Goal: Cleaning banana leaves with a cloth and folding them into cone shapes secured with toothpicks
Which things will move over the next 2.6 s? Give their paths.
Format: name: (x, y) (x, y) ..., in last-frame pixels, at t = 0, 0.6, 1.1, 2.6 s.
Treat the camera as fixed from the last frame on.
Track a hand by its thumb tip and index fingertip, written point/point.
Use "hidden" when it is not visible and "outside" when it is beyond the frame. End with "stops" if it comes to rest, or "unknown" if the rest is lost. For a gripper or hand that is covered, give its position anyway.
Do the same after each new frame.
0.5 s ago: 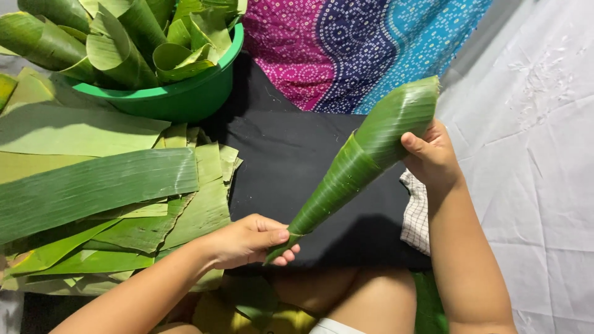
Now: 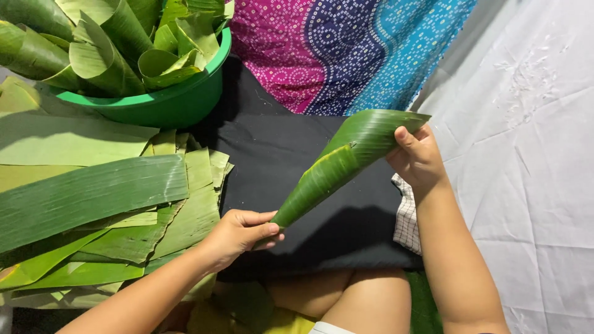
rolled banana leaf cone: (340, 162) (344, 167) (377, 91) (289, 103)
left hand: (276, 229)/(280, 211) (293, 226)/(302, 212) (364, 163)/(360, 151) (281, 184)/(288, 168)
right hand: (400, 132)/(394, 115) (435, 116)/(417, 104) (417, 156)/(413, 151) (423, 120)/(425, 108)

